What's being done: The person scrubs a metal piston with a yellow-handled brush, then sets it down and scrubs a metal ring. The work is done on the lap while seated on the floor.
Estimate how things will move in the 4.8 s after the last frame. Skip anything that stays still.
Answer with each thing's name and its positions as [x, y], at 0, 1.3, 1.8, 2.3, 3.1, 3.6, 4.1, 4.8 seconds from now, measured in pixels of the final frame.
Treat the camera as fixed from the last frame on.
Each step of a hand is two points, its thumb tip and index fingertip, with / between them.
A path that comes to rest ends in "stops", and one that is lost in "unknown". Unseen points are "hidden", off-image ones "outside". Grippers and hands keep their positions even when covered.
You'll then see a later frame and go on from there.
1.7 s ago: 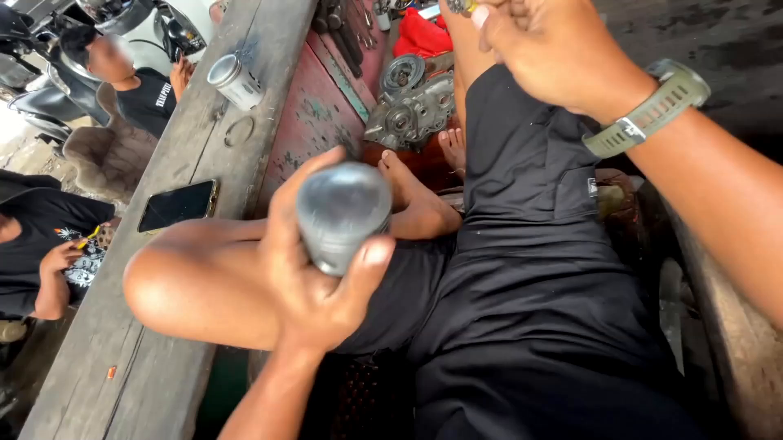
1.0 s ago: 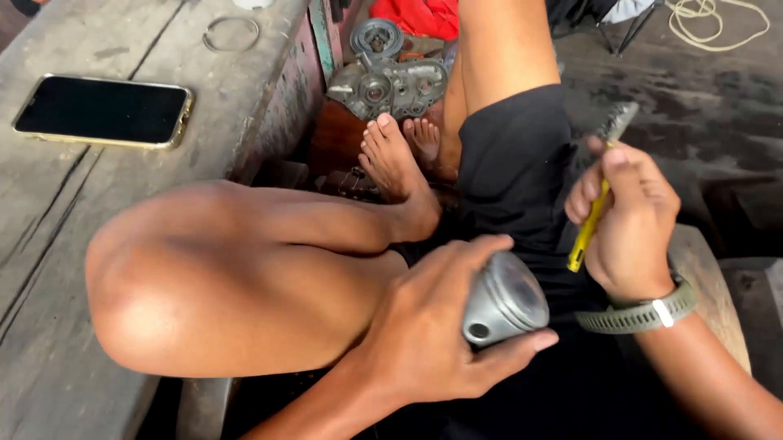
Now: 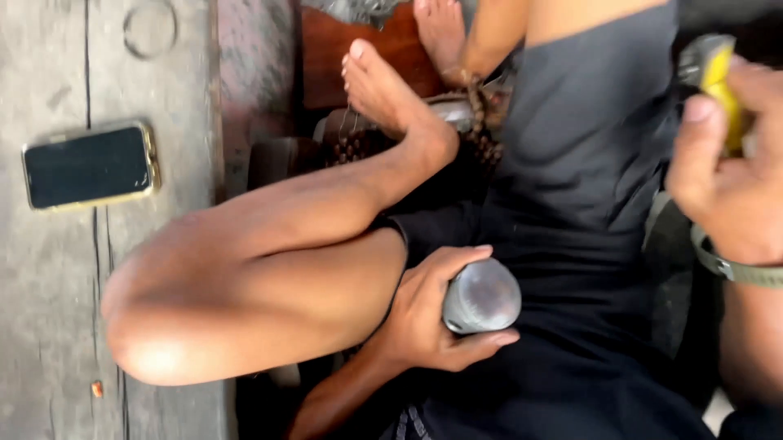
silver metal piston: [481, 298] [463, 265] [437, 309] [429, 259] [338, 220] [361, 225] [355, 226] [361, 227]
yellow-handled brush: [722, 88] [648, 217] [572, 181] [545, 164] [383, 205] [416, 202] [401, 220] [405, 216]
left hand: [515, 334]/[485, 250] [455, 275]/[480, 203] [418, 333]/[469, 237] [395, 237]/[454, 207] [292, 193]/[348, 177] [327, 193]/[365, 195] [320, 197]/[358, 184] [324, 193]/[365, 190]
right hand: [702, 99]/[733, 59] [643, 256]/[635, 210] [576, 211]/[576, 176] [551, 191]/[551, 161] [353, 217]/[355, 221] [388, 215]/[395, 219] [377, 233]/[375, 237] [377, 235]/[382, 240]

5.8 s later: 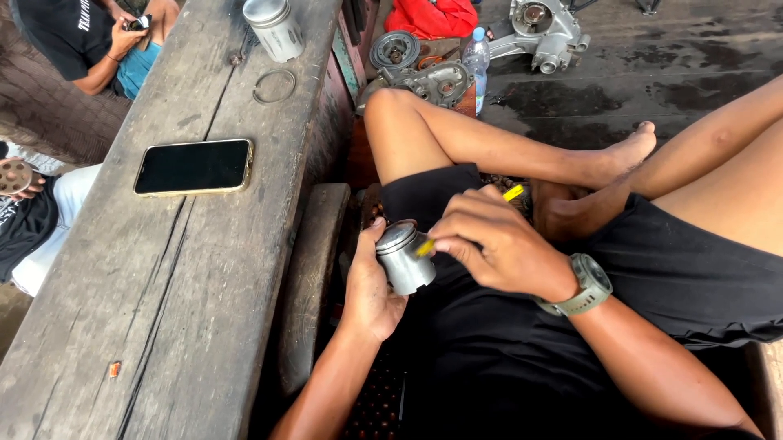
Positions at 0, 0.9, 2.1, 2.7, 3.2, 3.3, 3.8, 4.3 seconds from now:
yellow-handled brush: [465, 221] [453, 234] [461, 221] [463, 213] [447, 236] [457, 220] [457, 223] [447, 238]
right hand: [437, 238]/[431, 244] [433, 247]/[419, 244] [440, 241]/[438, 249] [442, 235]/[439, 240] [434, 249]/[427, 260] [441, 238]/[437, 246] [438, 240]/[436, 250] [432, 251]/[429, 265]

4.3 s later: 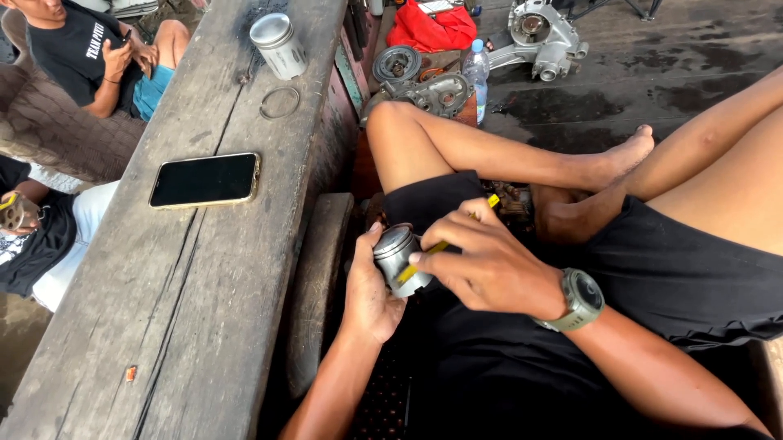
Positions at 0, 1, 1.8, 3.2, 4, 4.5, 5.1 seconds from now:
yellow-handled brush: [444, 243] [454, 235] [460, 223] [460, 222] [454, 228] stops
right hand: [430, 256]/[427, 269] [441, 249]/[438, 261] [445, 239]/[441, 249] [442, 240]/[440, 250] stops

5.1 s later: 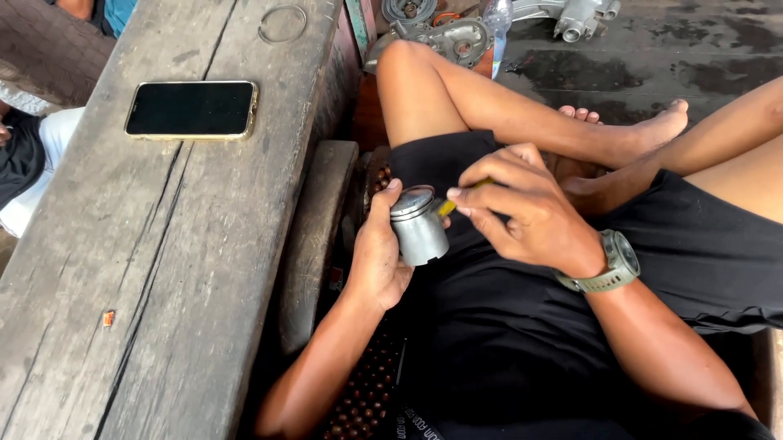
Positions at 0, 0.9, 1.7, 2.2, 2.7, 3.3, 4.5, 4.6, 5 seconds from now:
silver metal piston: [418, 226] [415, 225] [416, 225] [415, 225] [414, 223] [414, 222] [423, 226] [412, 211] [245, 184]
yellow-handled brush: [478, 188] [494, 179] [480, 200] [478, 199] [487, 189] [489, 185] [457, 193] [447, 176] [267, 153]
left hand: [400, 179]/[427, 193] [399, 182]/[427, 193] [399, 179]/[427, 189] [397, 181]/[423, 192] [398, 180]/[424, 191] [393, 179]/[424, 188] [374, 179]/[406, 170] [352, 180]/[394, 171] [340, 180]/[377, 158]
right hand: [462, 203]/[456, 211] [468, 200]/[466, 210] [462, 213]/[455, 227] [460, 209]/[458, 225] [464, 206]/[461, 220] [467, 201]/[461, 208] [420, 232]/[414, 151] [406, 224]/[404, 134] [233, 223]/[195, 125]

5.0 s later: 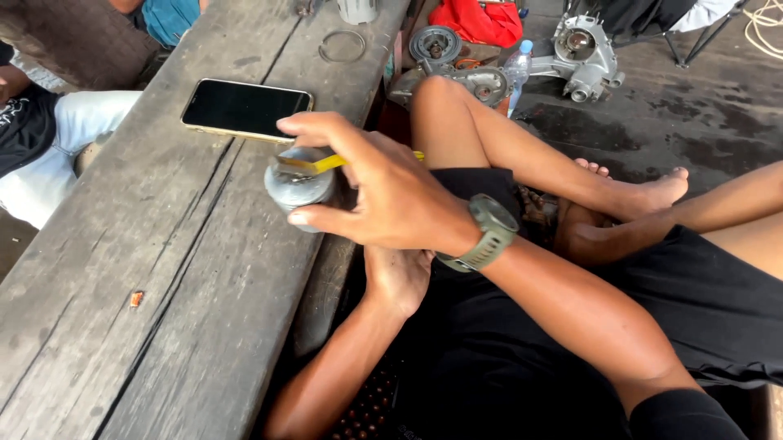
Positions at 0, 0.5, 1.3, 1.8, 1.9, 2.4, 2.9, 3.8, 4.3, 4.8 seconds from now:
silver metal piston: [302, 187] [266, 200] stops
yellow-handled brush: [343, 160] [306, 106] [368, 52] [358, 38] [362, 34] [523, 188] [513, 227] [535, 250] [530, 243] [526, 238]
thin metal piston ring: [341, 46] [341, 46] [337, 51] [328, 29] [333, 15] [447, 178] [445, 207] [476, 219] [498, 233] [503, 239]
left hand: [382, 196]/[417, 180] [367, 201]/[406, 194] [366, 199]/[406, 194] [372, 196]/[410, 195] [381, 193]/[413, 194] [446, 216]/[405, 153] [463, 216]/[447, 189] [506, 271]/[478, 178] [513, 275]/[488, 188] [520, 277]/[496, 192]
right hand: [297, 221]/[285, 125] [255, 140]/[251, 53] [355, 63]/[333, 33] [358, 47]/[333, 27] [363, 45]/[332, 11] [473, 196]/[471, 144] [479, 229]/[476, 188] [513, 243]/[502, 242] [508, 250]/[510, 244] [508, 245]/[508, 237]

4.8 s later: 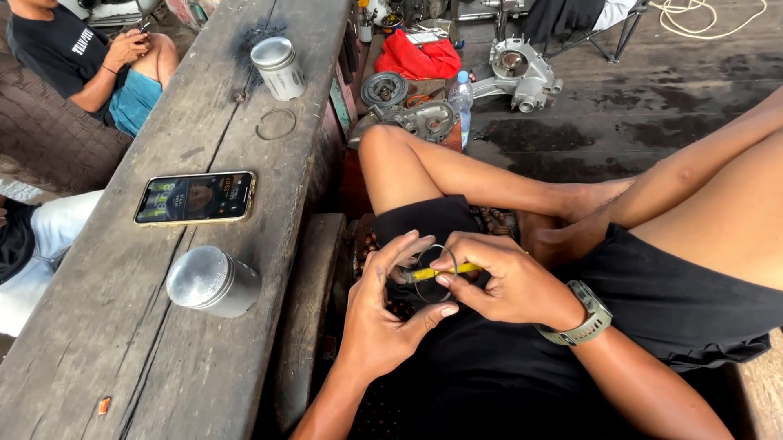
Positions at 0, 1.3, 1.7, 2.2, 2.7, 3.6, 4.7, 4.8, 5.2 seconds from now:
yellow-handled brush: [455, 269] [459, 276] [466, 276] [457, 291] [451, 286] [471, 274] [468, 285] [473, 280] [462, 284]
thin metal piston ring: [434, 274] [435, 288] [425, 290] [408, 282] [413, 278] [425, 289] [418, 291] stops
left hand: [454, 308]/[414, 234] [455, 320]/[421, 239] [457, 326]/[426, 245] [435, 322]/[415, 248] [443, 314]/[403, 232] [459, 323]/[434, 254] [451, 323]/[421, 256] [451, 328]/[423, 258] [446, 329]/[419, 253]
right hand: [441, 278]/[439, 271] [447, 281]/[448, 278] [440, 287]/[448, 281] [427, 305]/[431, 296] [432, 289]/[446, 288] [433, 282]/[460, 289] [438, 292]/[447, 293] [439, 291]/[447, 291] [434, 294]/[447, 299]

